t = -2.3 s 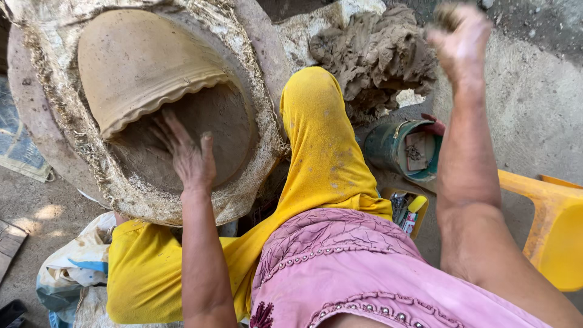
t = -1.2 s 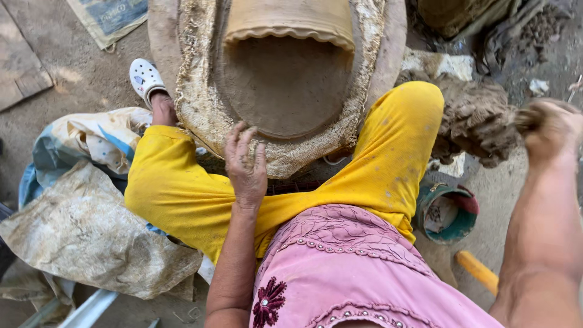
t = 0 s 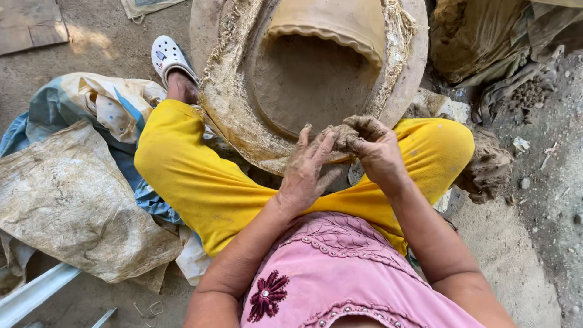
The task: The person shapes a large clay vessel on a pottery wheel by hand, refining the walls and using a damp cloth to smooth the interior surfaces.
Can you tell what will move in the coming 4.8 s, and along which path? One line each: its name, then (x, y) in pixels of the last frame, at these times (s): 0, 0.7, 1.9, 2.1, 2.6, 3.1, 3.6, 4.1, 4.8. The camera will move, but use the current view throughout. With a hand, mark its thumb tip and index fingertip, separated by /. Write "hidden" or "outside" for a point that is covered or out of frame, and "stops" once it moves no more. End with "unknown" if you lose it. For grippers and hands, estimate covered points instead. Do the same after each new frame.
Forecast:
lump of wet clay: (344, 138) (328, 129) (326, 138) (333, 136) (475, 59) (442, 5) (440, 13) (440, 7) (446, 3)
left hand: (337, 170)/(330, 135) (322, 140)/(315, 113) (319, 146)/(320, 126) (328, 158)/(319, 117) (319, 145)/(310, 126) (340, 61)/(333, 44) (340, 61)/(333, 46) (339, 62)/(331, 47) (359, 71)/(352, 56)
right hand: (351, 138)/(350, 122) (334, 142)/(339, 123) (335, 147)/(329, 129) (336, 137)/(334, 126) (463, 64)/(478, 56) (445, 10)/outside (447, 17)/outside (447, 12)/outside (455, 10)/outside

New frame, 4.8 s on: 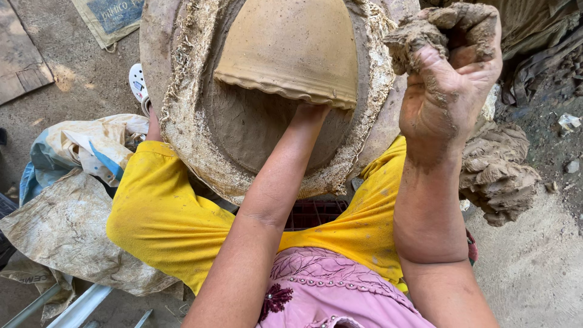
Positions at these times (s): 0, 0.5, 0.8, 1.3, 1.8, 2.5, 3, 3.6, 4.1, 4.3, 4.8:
lump of wet clay: (419, 38) (424, 32) (426, 35) (412, 30) (415, 20) (375, 132) (354, 193) (304, 209) (296, 132) hidden hidden
left hand: (344, 74)/(334, 55) (342, 100)/(335, 79) (331, 67)/(319, 46) (337, 95)/(330, 76) (341, 64)/(328, 47) (321, 176)/(309, 130) (306, 189)/(285, 136) (305, 222)/(298, 207) (152, 113)/(158, 106) (190, 103)/(187, 97) (187, 80)/(179, 75)
right hand: (429, 56)/(482, 16) (433, 42)/outside (434, 39)/(467, 4) (424, 38)/outside (426, 30)/outside (483, 51)/(499, 41) (353, 194)/(357, 178) (310, 211)/(306, 197) (290, 133)/(290, 123) (284, 87)/(291, 70) (267, 51)/(275, 32)

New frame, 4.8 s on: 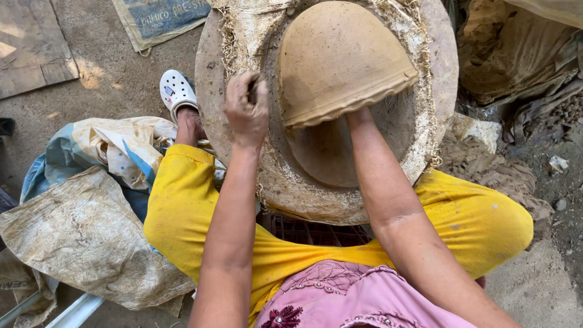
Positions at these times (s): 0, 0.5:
right hand: (325, 67)/(332, 52) (313, 68)/(319, 51)

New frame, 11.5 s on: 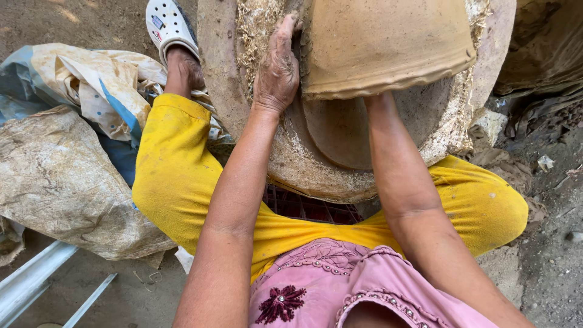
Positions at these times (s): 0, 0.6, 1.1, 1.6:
hooded clay vessel with wavy rim: (384, 73) (388, 72) (367, 68) (367, 68)
left hand: (285, 52)/(290, 13) (286, 47)/(293, 10) (258, 28)/(242, 12) (297, 186)/(314, 151)

